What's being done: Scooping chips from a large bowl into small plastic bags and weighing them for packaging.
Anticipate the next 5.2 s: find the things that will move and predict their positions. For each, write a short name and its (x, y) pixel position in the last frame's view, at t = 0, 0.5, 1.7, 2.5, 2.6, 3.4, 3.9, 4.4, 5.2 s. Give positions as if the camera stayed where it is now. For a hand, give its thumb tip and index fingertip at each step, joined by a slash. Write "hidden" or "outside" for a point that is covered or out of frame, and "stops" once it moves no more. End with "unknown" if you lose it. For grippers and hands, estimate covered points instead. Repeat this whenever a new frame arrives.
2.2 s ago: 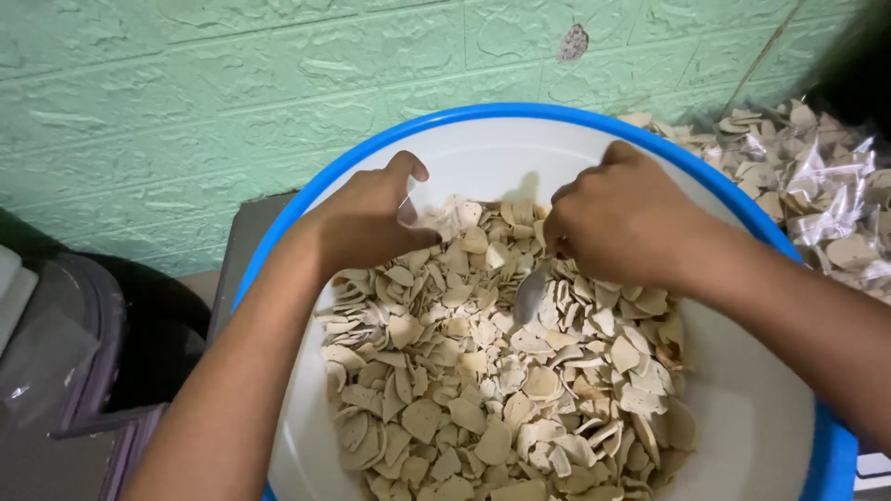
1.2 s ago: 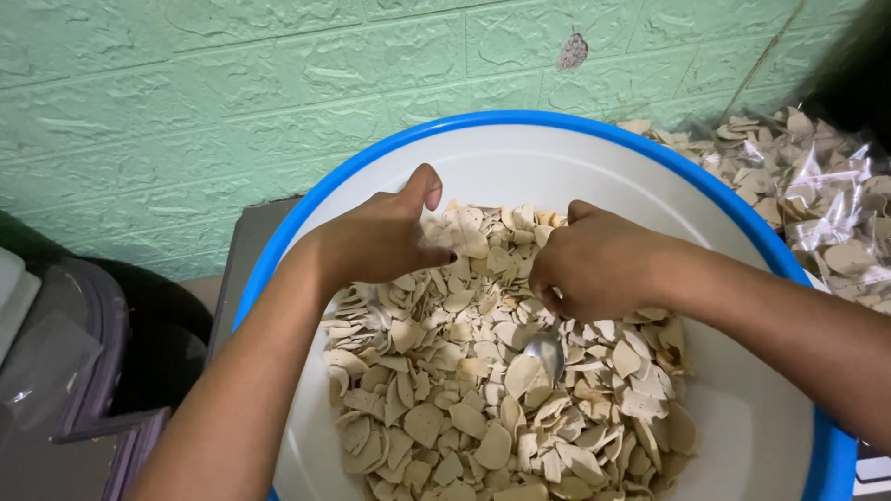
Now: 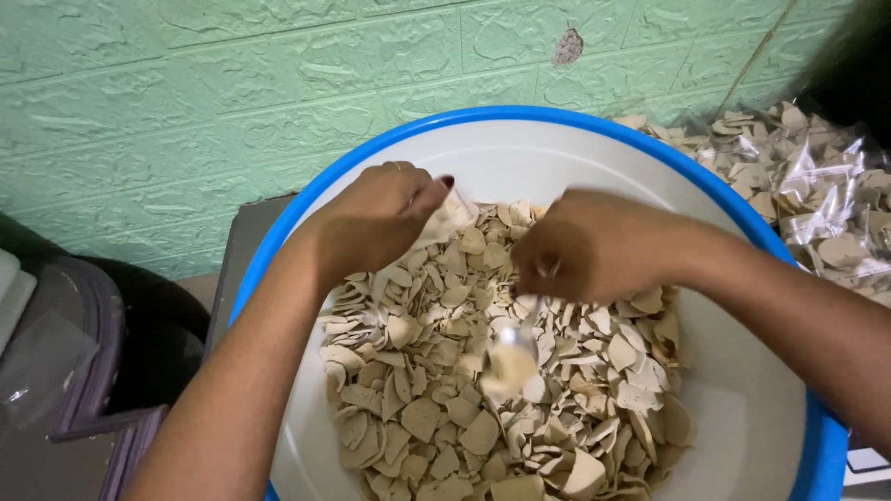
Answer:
metal spoon: (529, 320) (554, 197) (474, 250) (480, 297) (509, 313) (529, 359) (537, 363) (534, 283) (549, 260)
small clear plastic bag: (443, 220) (452, 232) (476, 231) (458, 241) (456, 236) (468, 247) (469, 252) (472, 245) (490, 259)
left hand: (446, 187)/(425, 226) (449, 228)/(459, 204) (476, 245)/(488, 227) (394, 230)/(434, 235) (390, 229)/(441, 235) (440, 246)/(464, 231) (440, 244)/(460, 231) (443, 235)/(475, 226) (448, 257)/(494, 259)
right hand: (527, 287)/(541, 301) (584, 151)/(626, 188) (493, 244)/(461, 195) (506, 288)/(524, 289) (523, 305)/(558, 297) (536, 345)/(550, 332) (537, 357)/(549, 345) (541, 264)/(598, 264) (574, 249)/(608, 259)

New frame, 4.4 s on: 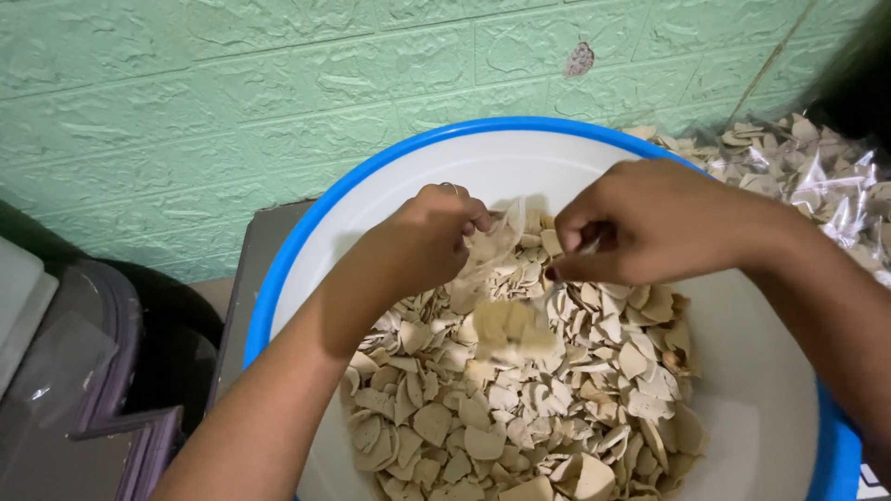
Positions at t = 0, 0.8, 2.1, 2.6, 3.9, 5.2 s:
metal spoon: (547, 292) (562, 269) (504, 345) (513, 390) (542, 410) (553, 402)
small clear plastic bag: (484, 253) (503, 267) (482, 264) (485, 265) (478, 264) (476, 262)
left hand: (456, 243)/(488, 235) (461, 266)/(507, 268) (448, 247)/(468, 237) (452, 251)/(469, 236) (451, 255)/(465, 238) (444, 247)/(477, 233)
right hand: (554, 274)/(612, 274) (587, 258)/(620, 269) (514, 333)/(529, 324) (515, 378)/(514, 361) (544, 392)/(541, 373) (556, 390)/(575, 390)

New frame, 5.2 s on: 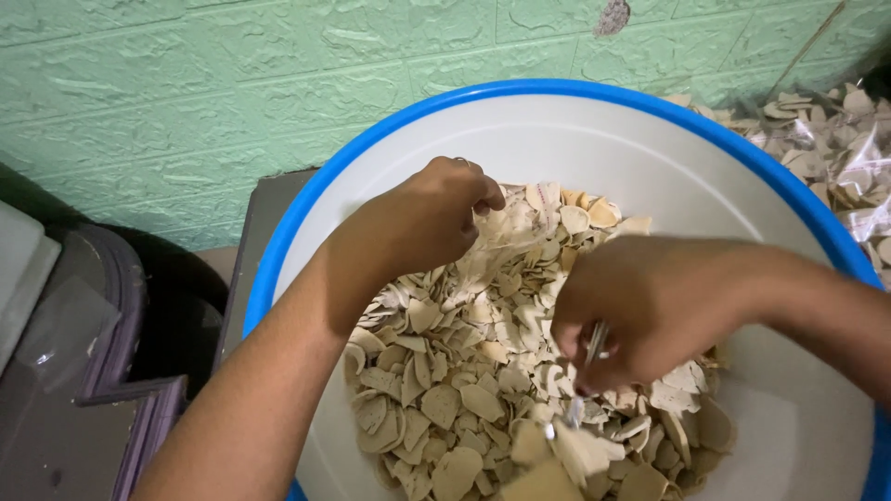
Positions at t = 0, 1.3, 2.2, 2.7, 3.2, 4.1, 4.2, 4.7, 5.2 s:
metal spoon: (579, 394) (564, 306) (582, 345) (588, 368) (591, 397) (610, 404) (604, 390) (591, 240) (576, 233)
small clear plastic bag: (497, 239) (510, 244) (502, 245) (504, 244) (502, 244) (503, 249) (503, 248) (513, 246) (514, 247)
right hand: (583, 382)/(604, 381) (593, 281)/(627, 299) (597, 308)/(618, 324) (587, 319)/(629, 336) (596, 353)/(586, 374) (625, 374)/(644, 387) (617, 367)/(625, 376) (621, 224)/(638, 247) (614, 209)/(645, 237)

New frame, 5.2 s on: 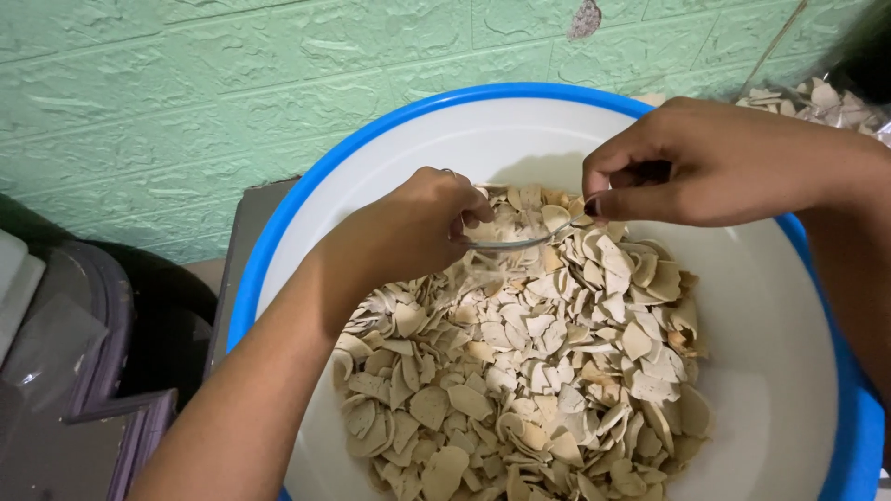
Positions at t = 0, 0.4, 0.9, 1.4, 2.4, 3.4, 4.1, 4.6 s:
metal spoon: (553, 235) (552, 322) (540, 367) (546, 386) (536, 384) (556, 406) (546, 336) (557, 202)
left hand: (453, 238)/(487, 226) (453, 236)/(481, 225) (453, 235)/(479, 225) (454, 234)/(478, 226) (452, 232)/(480, 224) (453, 235)/(479, 225) (450, 235)/(477, 226) (455, 238)/(453, 254)
right hand: (587, 211)/(618, 237) (585, 289)/(594, 314) (557, 334)/(574, 349) (572, 341)/(598, 361) (563, 347)/(576, 368) (573, 377)/(587, 393) (552, 309)/(599, 322) (572, 183)/(602, 198)

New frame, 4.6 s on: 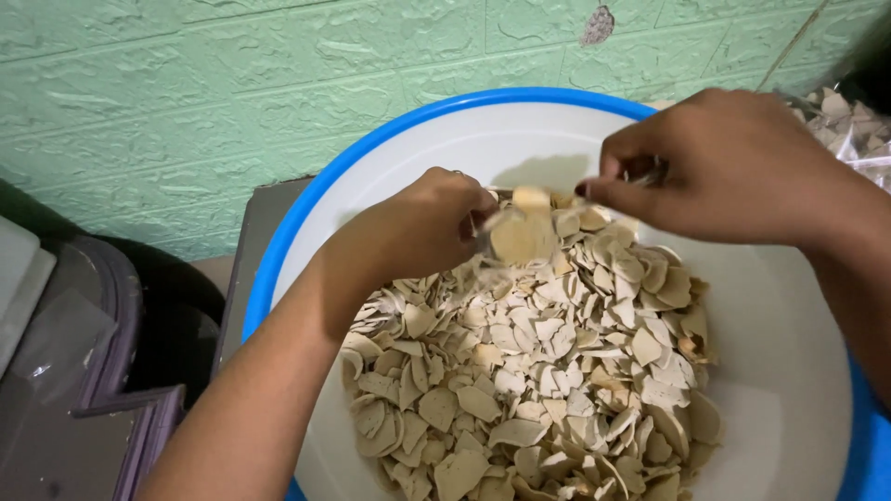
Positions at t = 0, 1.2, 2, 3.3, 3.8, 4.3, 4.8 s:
metal spoon: (578, 206) (528, 191) (613, 90) (506, 273) (491, 266) hidden hidden
small clear plastic bag: (507, 248) (524, 231) (541, 192) (525, 170) (498, 134) (463, 90) (458, 96)
left hand: (473, 240)/(471, 255) (480, 184)/(512, 161) (523, 242)/(537, 191) (526, 226)/(530, 146) (509, 193)/(514, 119) (488, 128)/(470, 59) (484, 144)/(469, 76)
right hand: (594, 187)/(622, 203) (561, 207)/(547, 203) (591, 124)/(582, 111) (535, 252)/(534, 248) (521, 249)/(532, 272) (435, 220)/(388, 219) (503, 341)/(468, 342)

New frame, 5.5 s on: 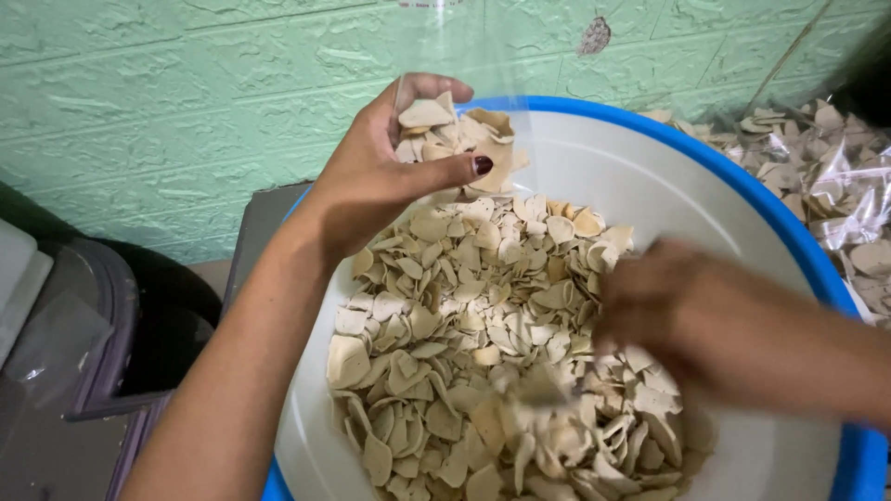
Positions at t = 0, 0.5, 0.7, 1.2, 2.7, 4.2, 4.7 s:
metal spoon: (574, 373) (667, 441) (650, 410) (548, 273) (562, 362) (562, 340) (557, 333)
small clear plastic bag: (461, 118) (462, 123) (462, 122) (466, 127) (504, 234) (484, 235) (485, 239)
left hand: (480, 168)/(469, 103) (481, 182)/(475, 109) (488, 180)/(474, 112) (483, 186)/(476, 120) (472, 286)/(493, 221) (451, 289)/(476, 225) (446, 290)/(472, 226)
right hand: (632, 335)/(598, 358) (692, 392)/(678, 419) (667, 364)/(654, 386) (657, 235)/(595, 228) (561, 342)/(565, 326) (567, 343)/(576, 327) (567, 334)/(573, 320)

